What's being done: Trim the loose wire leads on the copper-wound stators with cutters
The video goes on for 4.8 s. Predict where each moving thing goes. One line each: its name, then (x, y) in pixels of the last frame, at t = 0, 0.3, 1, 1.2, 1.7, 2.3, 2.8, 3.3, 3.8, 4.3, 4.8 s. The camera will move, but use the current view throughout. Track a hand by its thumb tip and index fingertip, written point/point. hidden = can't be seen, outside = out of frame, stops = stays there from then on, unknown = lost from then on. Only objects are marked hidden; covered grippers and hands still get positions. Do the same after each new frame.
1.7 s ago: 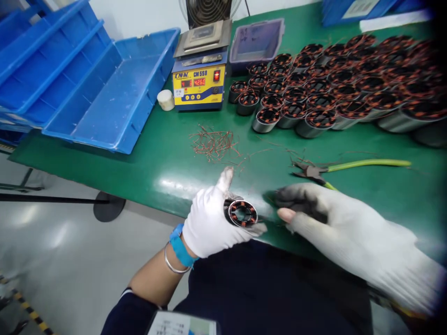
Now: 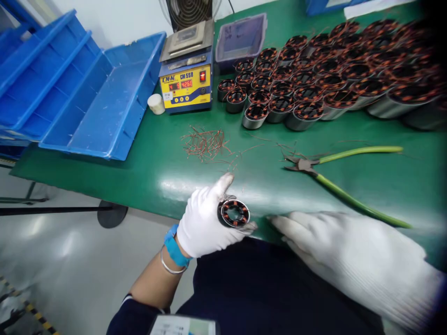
copper-wound stator: (234, 214) (234, 214) (236, 216) (235, 221) (245, 224) (241, 222) (243, 224) (251, 226) (247, 225) (249, 224) (296, 277)
left hand: (258, 228)/(231, 175) (256, 225)/(231, 176) (254, 228)/(242, 194) (253, 230)/(259, 211) (252, 226)/(256, 220) (268, 229)/(253, 216) (263, 233)/(259, 218) (256, 223)/(258, 222) (262, 236)/(258, 218) (226, 199)/(221, 174) (307, 326)/(266, 289)
right hand: (299, 225)/(282, 226) (268, 210)/(253, 202) (263, 215)/(259, 222) (263, 214)/(259, 221) (303, 228)/(287, 202) (263, 219)/(285, 242) (268, 225)/(287, 242) unknown

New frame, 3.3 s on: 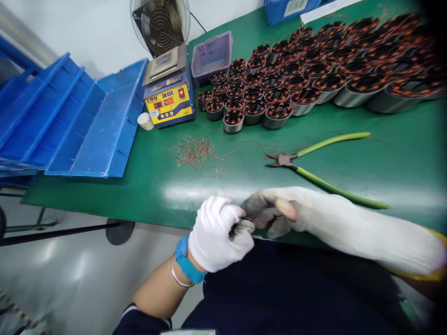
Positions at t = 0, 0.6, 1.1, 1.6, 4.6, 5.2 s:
copper-wound stator: (239, 226) (234, 225) (237, 224) (272, 268) (227, 194) (228, 194)
green-handled wire cutters: (295, 162) (295, 162) (295, 162) (295, 162) (282, 205) (271, 206)
left hand: (243, 223)/(243, 222) (249, 234)/(242, 217) (208, 203)/(208, 180) (283, 312)/(251, 284) (231, 187)/(233, 191) (231, 186)/(235, 189)

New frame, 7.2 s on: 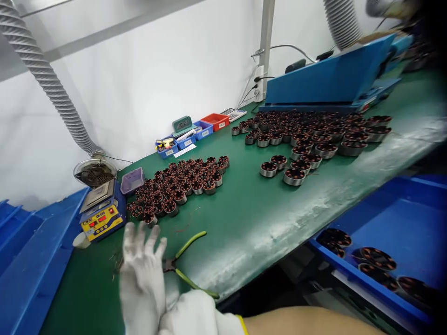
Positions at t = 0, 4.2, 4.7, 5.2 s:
right hand: outside/(162, 314) (283, 180)/(281, 178) (290, 163)/(295, 159) (269, 159)/(272, 149)

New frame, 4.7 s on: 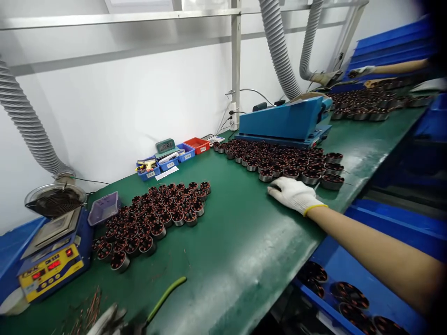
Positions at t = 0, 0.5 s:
right hand: (264, 192)/(268, 188) (246, 187)/(248, 177)

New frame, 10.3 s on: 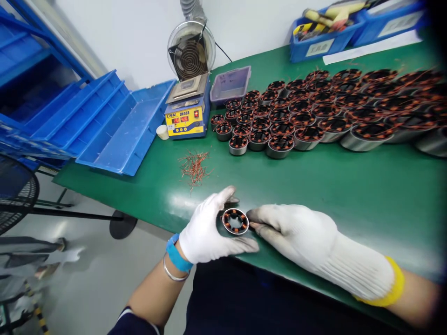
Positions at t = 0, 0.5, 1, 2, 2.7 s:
copper-wound stator: (235, 222) (242, 227) (247, 229) (250, 243) (276, 325)
left hand: (254, 243)/(235, 193) (246, 230)/(251, 224) (248, 228)/(250, 227) (257, 285)/(261, 245) outside/(267, 314)
right hand: (259, 219)/(251, 222) (266, 225)/(263, 227) (260, 223)/(259, 214) (265, 254)/(287, 272) (308, 315)/outside

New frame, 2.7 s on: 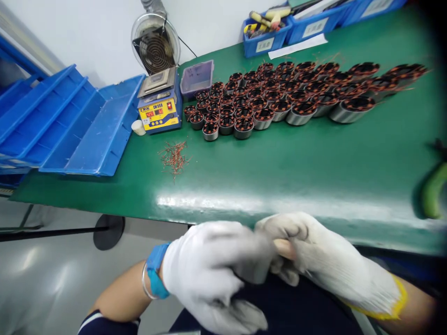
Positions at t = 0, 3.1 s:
copper-wound stator: (253, 261) (202, 191)
left hand: (268, 316)/(247, 258) (210, 188)/(211, 191)

